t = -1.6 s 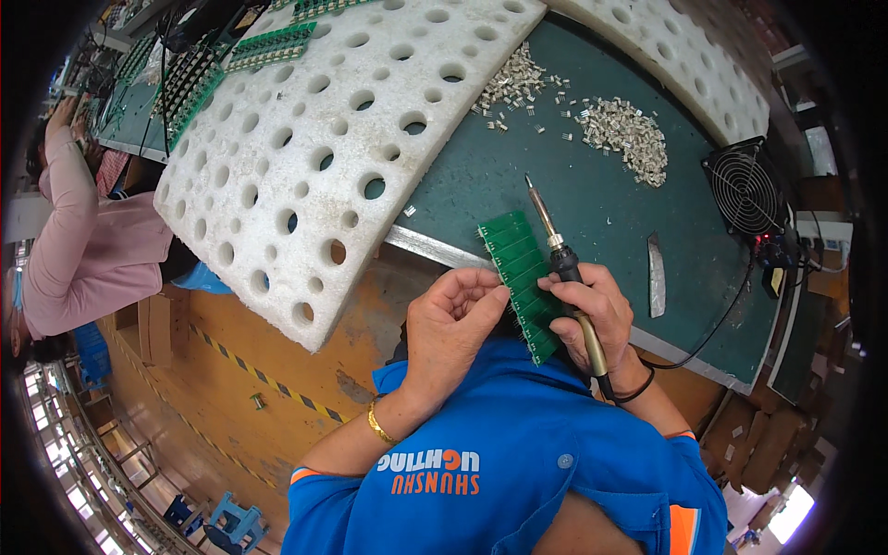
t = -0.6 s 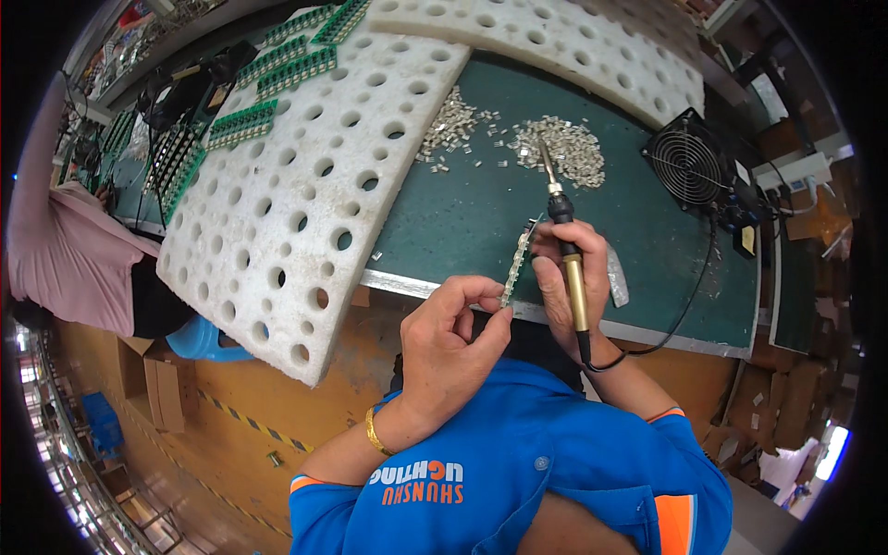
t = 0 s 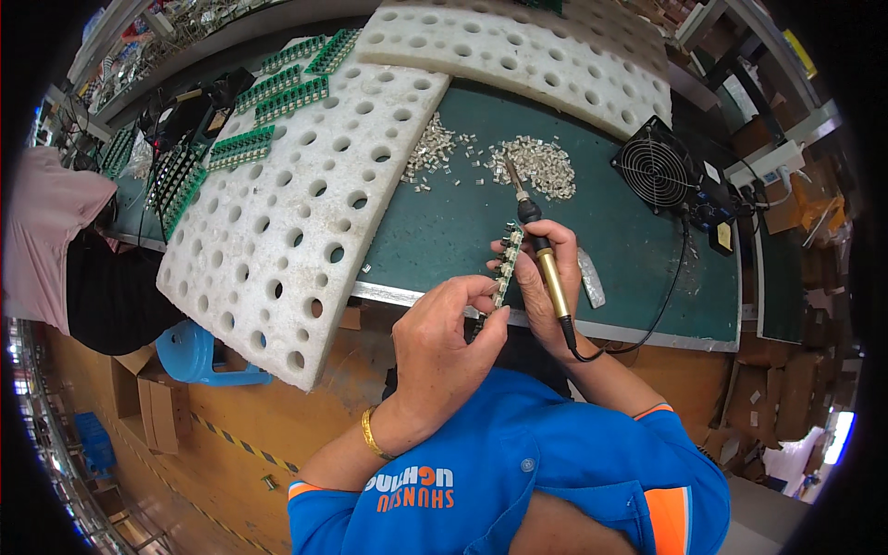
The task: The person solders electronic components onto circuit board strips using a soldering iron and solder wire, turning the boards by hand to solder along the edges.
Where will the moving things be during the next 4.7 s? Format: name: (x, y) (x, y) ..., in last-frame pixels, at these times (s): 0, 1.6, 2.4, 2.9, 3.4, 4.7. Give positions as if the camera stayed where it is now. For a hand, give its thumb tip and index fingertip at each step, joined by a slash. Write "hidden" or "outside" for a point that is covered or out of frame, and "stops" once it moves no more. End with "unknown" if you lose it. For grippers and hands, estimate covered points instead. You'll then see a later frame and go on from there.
soldering iron: (530, 214) (517, 320) (516, 321) (515, 332) (532, 327) (557, 239)
green circuit board strip: (509, 265) (468, 282) (470, 281) (469, 283) (467, 285) (487, 295)
left hand: (496, 310)/(491, 284) (442, 290)/(438, 281) (445, 295)/(440, 284) (444, 298)/(439, 287) (444, 298)/(439, 287) (451, 298)/(451, 290)
right hand: (513, 254)/(528, 222) (542, 353)/(524, 329) (537, 351)/(523, 331) (533, 351)/(516, 343) (545, 355)/(533, 339) (536, 303)/(553, 259)

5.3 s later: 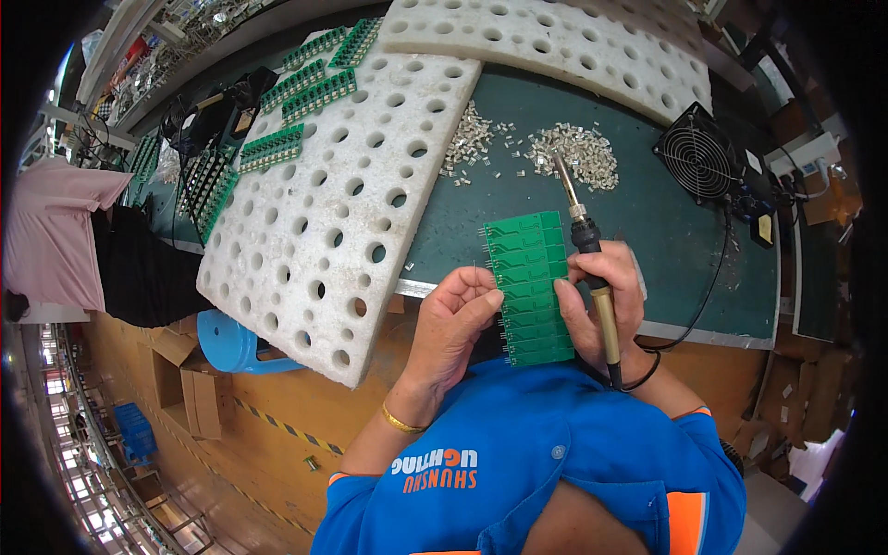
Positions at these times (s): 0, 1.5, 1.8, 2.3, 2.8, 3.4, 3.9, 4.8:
soldering iron: (586, 236) (564, 180) (564, 181) (572, 173) (562, 162) (556, 166) (574, 151) (577, 146)
green circuit board strip: (530, 287) (550, 227) (546, 226) (542, 221) (534, 212) (533, 216) (531, 209) (525, 198)
thin solder wire: (475, 264) (533, 215) (526, 210) (514, 201) (502, 192) (506, 190) (500, 204) (489, 227)
left hand: (496, 293)/(495, 282) (539, 250)/(537, 222) (536, 248)/(536, 223) (520, 237)/(521, 213) (518, 223)/(514, 199) (527, 223)/(519, 198) (502, 223)/(505, 208) (502, 245)/(507, 243)
right hand: (556, 281)/(579, 256) (554, 214)/(565, 186) (553, 215)/(565, 187) (558, 209)/(573, 180) (549, 198)/(562, 168) (545, 198)/(557, 171) (561, 190)/(576, 159) (560, 185)/(576, 155)

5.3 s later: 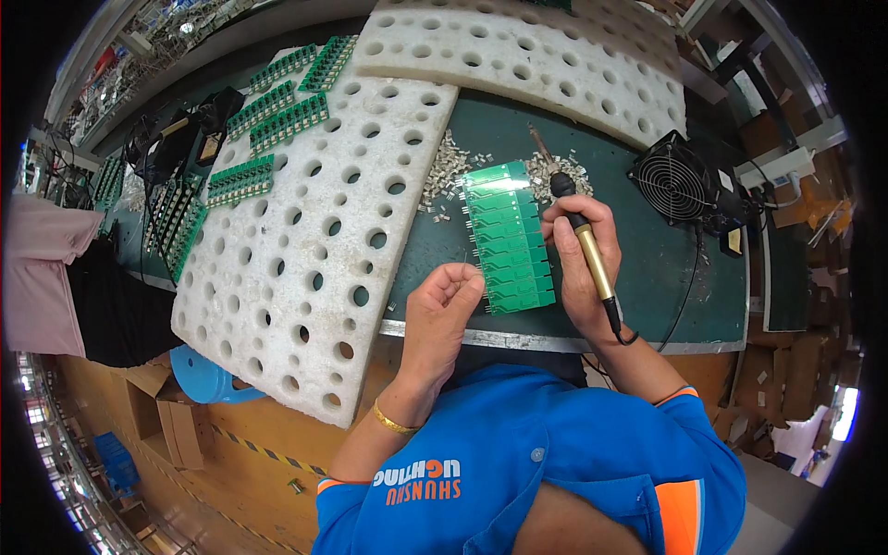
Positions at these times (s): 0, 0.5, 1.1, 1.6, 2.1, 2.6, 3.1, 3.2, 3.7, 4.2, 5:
soldering iron: (563, 187) (570, 220) (576, 226) (625, 46) outside outside outside (641, 16) (514, 227) (527, 222) (553, 205)
green circuit board strip: (508, 237) (510, 234) (506, 231) (573, 5) outside outside stops
thin solder wire: hidden hidden hidden hidden hidden hidden hidden hidden (250, 352) (304, 337) (289, 329)
left hand: (481, 280)/(482, 275) (486, 274)/(486, 268) (483, 282)/(484, 271) (464, 305)/(465, 290) (465, 329)/(469, 314) (478, 343)/(480, 329) (435, 376)/(436, 368) (396, 379)/(404, 370) (144, 238)/(161, 218) (219, 211)/(226, 212) (229, 201)/(223, 212)
right hand: (557, 222)/(561, 199) (543, 266)/(560, 243) (547, 267)/(568, 252) (604, 51)/(611, 36) outside outside outside (617, 19)/outside (511, 266)/(502, 263) (516, 261)/(516, 253) (541, 242)/(542, 234)

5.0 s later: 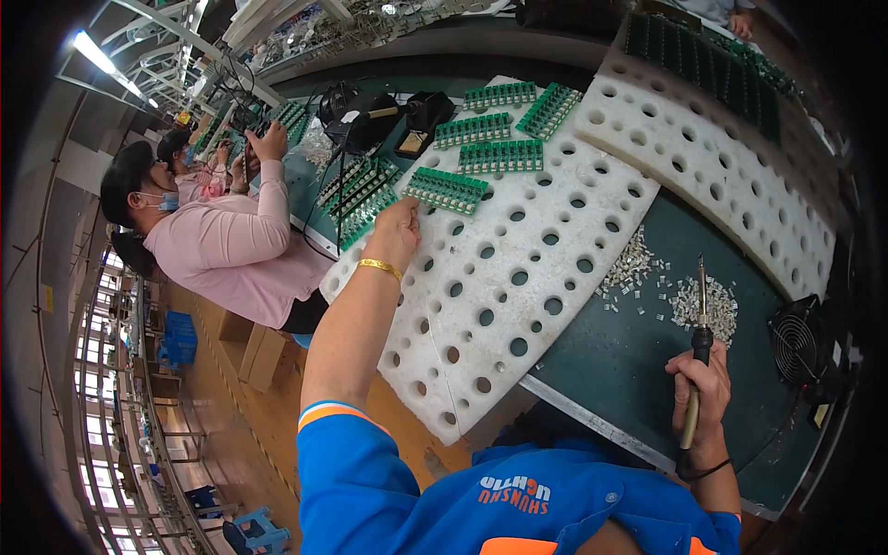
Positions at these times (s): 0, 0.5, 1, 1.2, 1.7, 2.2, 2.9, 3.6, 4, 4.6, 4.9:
soldering iron: (702, 340) (706, 340) (710, 350) (715, 361) (698, 405) (722, 394) (694, 426) (673, 425) (666, 427) (665, 429) (677, 433)
green circuit board strip: (445, 190) (445, 188) (443, 188) (434, 201) (535, 355) (650, 386) (644, 408) (636, 395) stops
thin solder wire: (429, 333) (434, 332) (435, 329) (424, 332) hidden hidden hidden hidden hidden (572, 411) (586, 422)
left hand: (417, 198)/(409, 206) (416, 188)/(416, 194) (419, 184)/(415, 187) (405, 197)/(397, 202) (497, 341)/(487, 323) (618, 401)/(625, 383) (613, 420)/(634, 421) (594, 412)/(600, 395) (581, 427)/(570, 398) (564, 414)/(567, 408) (581, 423)/(582, 418)
right hand: (679, 367)/(684, 363) (684, 366)/(689, 362) (687, 375)/(693, 370) (688, 385)/(695, 382) (666, 427)/(676, 429) (671, 428)/(698, 412) (649, 456)/(673, 443) (635, 444)/(654, 442) (630, 443)/(646, 444) (642, 444)/(646, 445) (649, 445)/(655, 447)

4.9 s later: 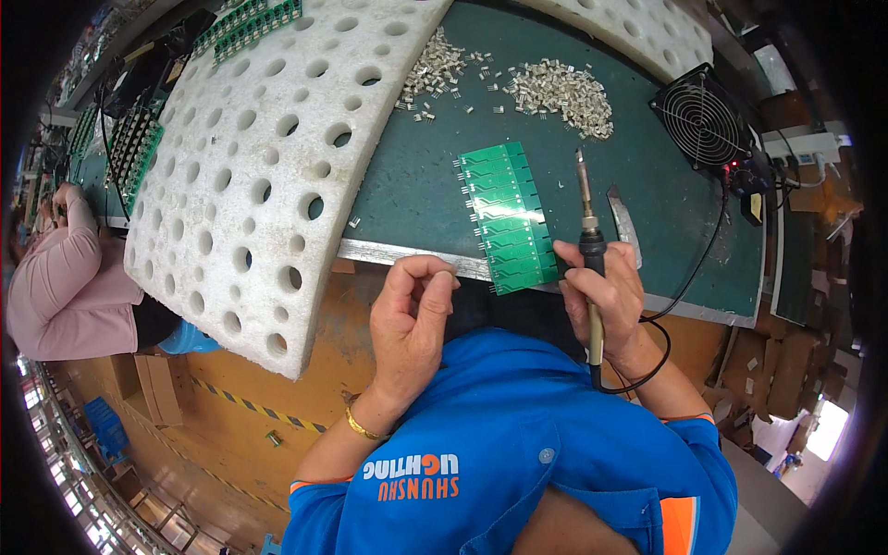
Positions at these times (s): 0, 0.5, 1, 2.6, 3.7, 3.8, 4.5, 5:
soldering iron: (592, 246) (563, 239) (593, 169) (529, 195) (525, 201) (524, 201) (527, 210) (527, 208)
thin solder wire: (455, 273) (520, 299) (460, 252) (431, 220) stops
left hand: (447, 277)/(448, 271) (512, 308)/(506, 297) (440, 276)/(434, 279) (420, 232)/(416, 240) (420, 236)/(418, 240) unknown
right hand: (562, 276)/(572, 272) (519, 298)/(546, 287) (572, 237)/(587, 203) (537, 207)/(540, 198) (530, 222)/(534, 203) (529, 223)/(534, 203) (533, 232)/(537, 211) (532, 232)/(537, 209)

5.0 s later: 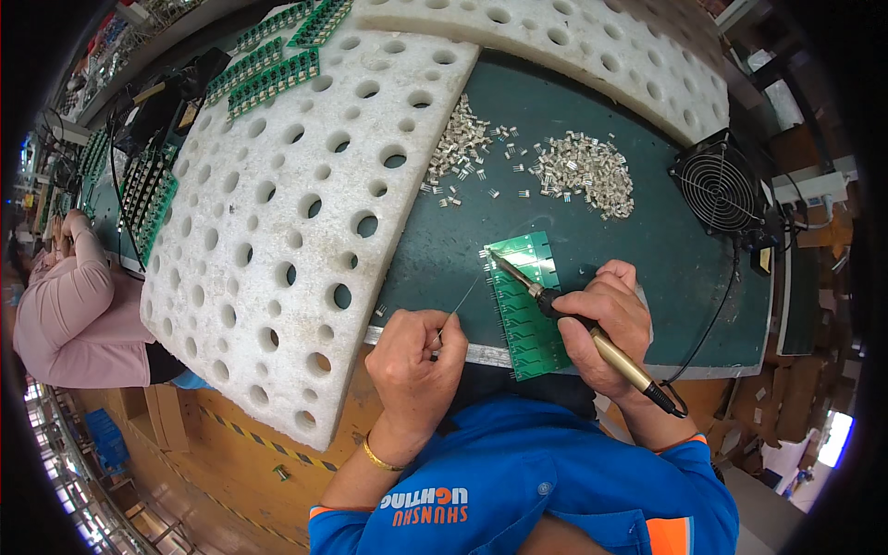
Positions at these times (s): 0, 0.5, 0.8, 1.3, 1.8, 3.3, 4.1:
soldering iron: (551, 302) (554, 305) (557, 310) (552, 310) (552, 311) (552, 318) (553, 323)
right hand: (554, 324)/(561, 304) (558, 328)/(566, 308) (564, 330)/(570, 313) (560, 329)/(563, 313) (561, 329)/(563, 314) (561, 337)/(563, 325) (562, 339)/(564, 328)

